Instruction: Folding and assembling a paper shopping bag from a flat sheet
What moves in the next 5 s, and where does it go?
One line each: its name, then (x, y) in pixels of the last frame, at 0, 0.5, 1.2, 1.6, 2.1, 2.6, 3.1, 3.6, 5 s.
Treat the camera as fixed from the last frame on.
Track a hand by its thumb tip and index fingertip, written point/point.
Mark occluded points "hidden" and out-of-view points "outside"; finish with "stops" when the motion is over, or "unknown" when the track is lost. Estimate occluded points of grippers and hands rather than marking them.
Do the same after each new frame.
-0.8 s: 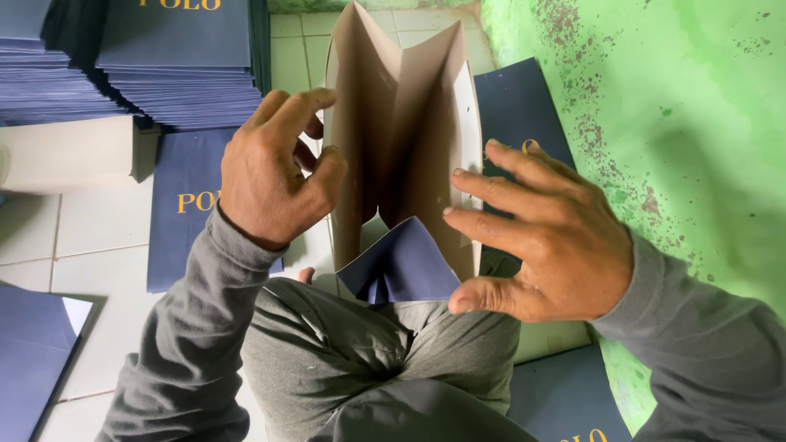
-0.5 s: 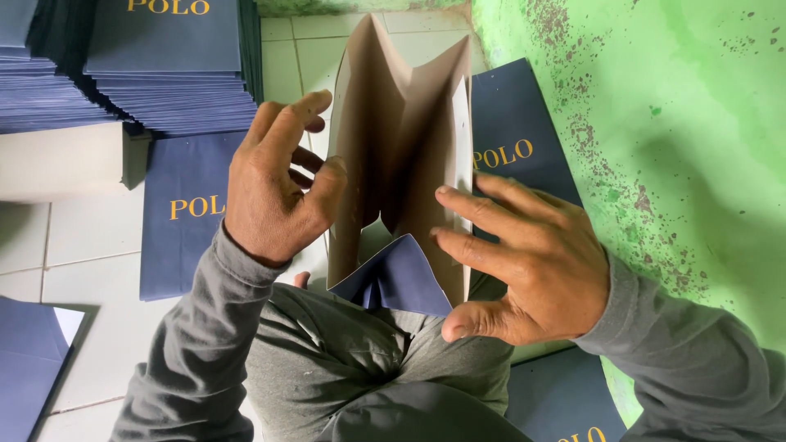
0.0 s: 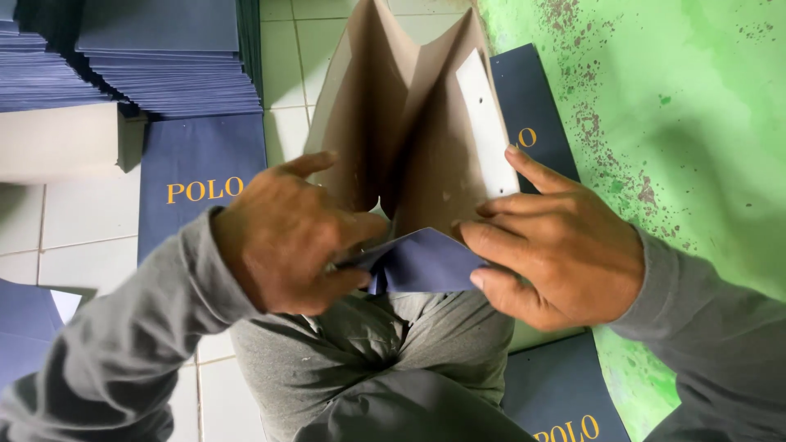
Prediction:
navy POLO paper shopping bag: (411, 153) (401, 144) (422, 175) (415, 153) (389, 170) (399, 167) (399, 163) (396, 141) (422, 141)
left hand: (362, 280)/(373, 239) (288, 215)/(295, 233) (381, 205)/(422, 131) (361, 189)/(346, 158) (341, 202)/(335, 190) (335, 216)/(285, 215) (312, 200)/(262, 197) (314, 180)/(304, 166) (352, 234)/(349, 238)
right hand: (474, 273)/(464, 234) (488, 236)/(481, 197) (419, 212)/(424, 181) (474, 178)/(487, 159) (480, 195)/(480, 176) (519, 194)/(551, 188) (521, 190)/(552, 186) (511, 150)/(518, 142) (470, 159)/(558, 68)

